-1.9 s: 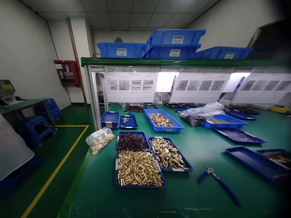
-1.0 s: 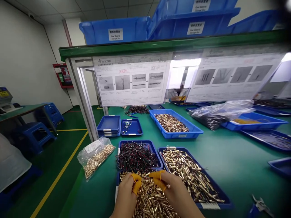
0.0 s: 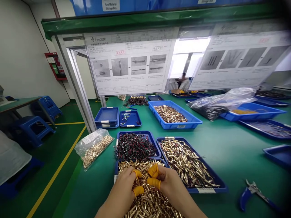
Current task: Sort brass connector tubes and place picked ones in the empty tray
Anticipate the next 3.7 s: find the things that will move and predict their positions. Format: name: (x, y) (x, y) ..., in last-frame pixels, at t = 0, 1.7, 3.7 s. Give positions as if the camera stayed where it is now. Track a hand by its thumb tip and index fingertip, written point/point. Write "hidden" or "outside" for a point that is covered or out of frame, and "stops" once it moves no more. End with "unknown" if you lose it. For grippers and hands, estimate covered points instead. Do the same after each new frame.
left hand: (136, 185)/(141, 184) (135, 179)/(143, 174) (143, 188)/(144, 186)
right hand: (144, 179)/(153, 181) (148, 181)/(150, 188) (135, 189)/(143, 191)

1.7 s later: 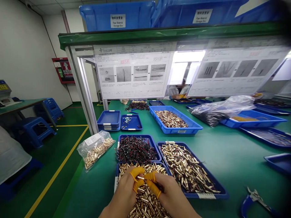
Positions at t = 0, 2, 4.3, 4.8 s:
left hand: (135, 180)/(144, 176) (143, 189)/(144, 188) outside unknown
right hand: (149, 182)/(151, 190) (136, 188)/(143, 191) unknown

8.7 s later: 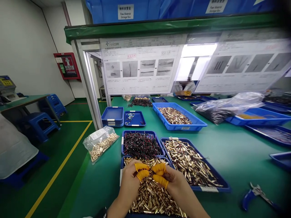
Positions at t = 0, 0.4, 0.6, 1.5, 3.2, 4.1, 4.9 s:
left hand: (147, 169)/(149, 170) (148, 171)/(152, 168) (149, 170)/(151, 168) (142, 175)/(150, 172) (148, 171)/(151, 161) (144, 188)/(155, 185) (152, 175)/(153, 174)
right hand: (151, 176)/(152, 174) (154, 179)/(156, 184) (155, 178)/(156, 185) (154, 176)/(156, 180) (181, 158)/(181, 155) (156, 152)/(156, 152) unknown

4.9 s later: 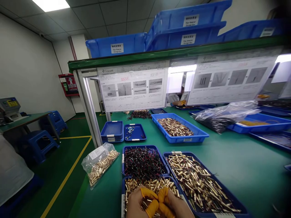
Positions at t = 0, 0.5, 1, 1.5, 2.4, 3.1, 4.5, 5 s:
small bunch of red and black wires: (145, 205) (145, 203) (138, 194) (137, 196) (139, 196) (147, 207) hidden hidden
left hand: (156, 200)/(157, 200) (154, 204)/(156, 203) (148, 194)/(150, 189) (145, 191)/(147, 195) (152, 192)/(151, 198) (154, 204)/(157, 204) outside outside

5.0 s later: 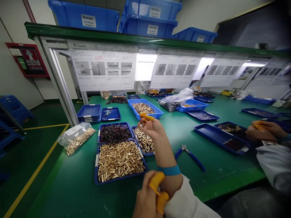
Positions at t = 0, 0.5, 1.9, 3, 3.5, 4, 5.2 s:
left hand: (157, 192)/(159, 171) (140, 168)/(148, 168) (114, 159)/(118, 158) unknown
right hand: (145, 118)/(142, 115) (133, 128)/(132, 122) (129, 138)/(125, 138) unknown

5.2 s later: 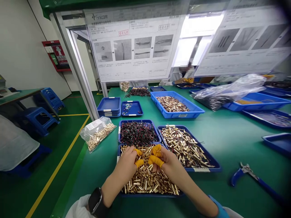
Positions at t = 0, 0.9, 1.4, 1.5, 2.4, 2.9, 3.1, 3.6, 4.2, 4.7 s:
left hand: (139, 159)/(140, 160) (148, 155)/(147, 154) (138, 158)/(145, 156) (138, 158)/(145, 154) (143, 153)/(144, 151) (145, 158)/(147, 160) (148, 157)/(148, 157) (145, 155)/(143, 153) (142, 159)/(147, 155) (145, 168)/(144, 176)
right hand: (150, 159)/(152, 158) (156, 165)/(152, 167) (154, 160)/(153, 164) (153, 158)/(153, 164) (152, 158)/(154, 164) (150, 158)/(150, 157) (147, 158)/(149, 157) (152, 156)/(154, 161) (156, 158)/(157, 165) (143, 179)/(147, 166)

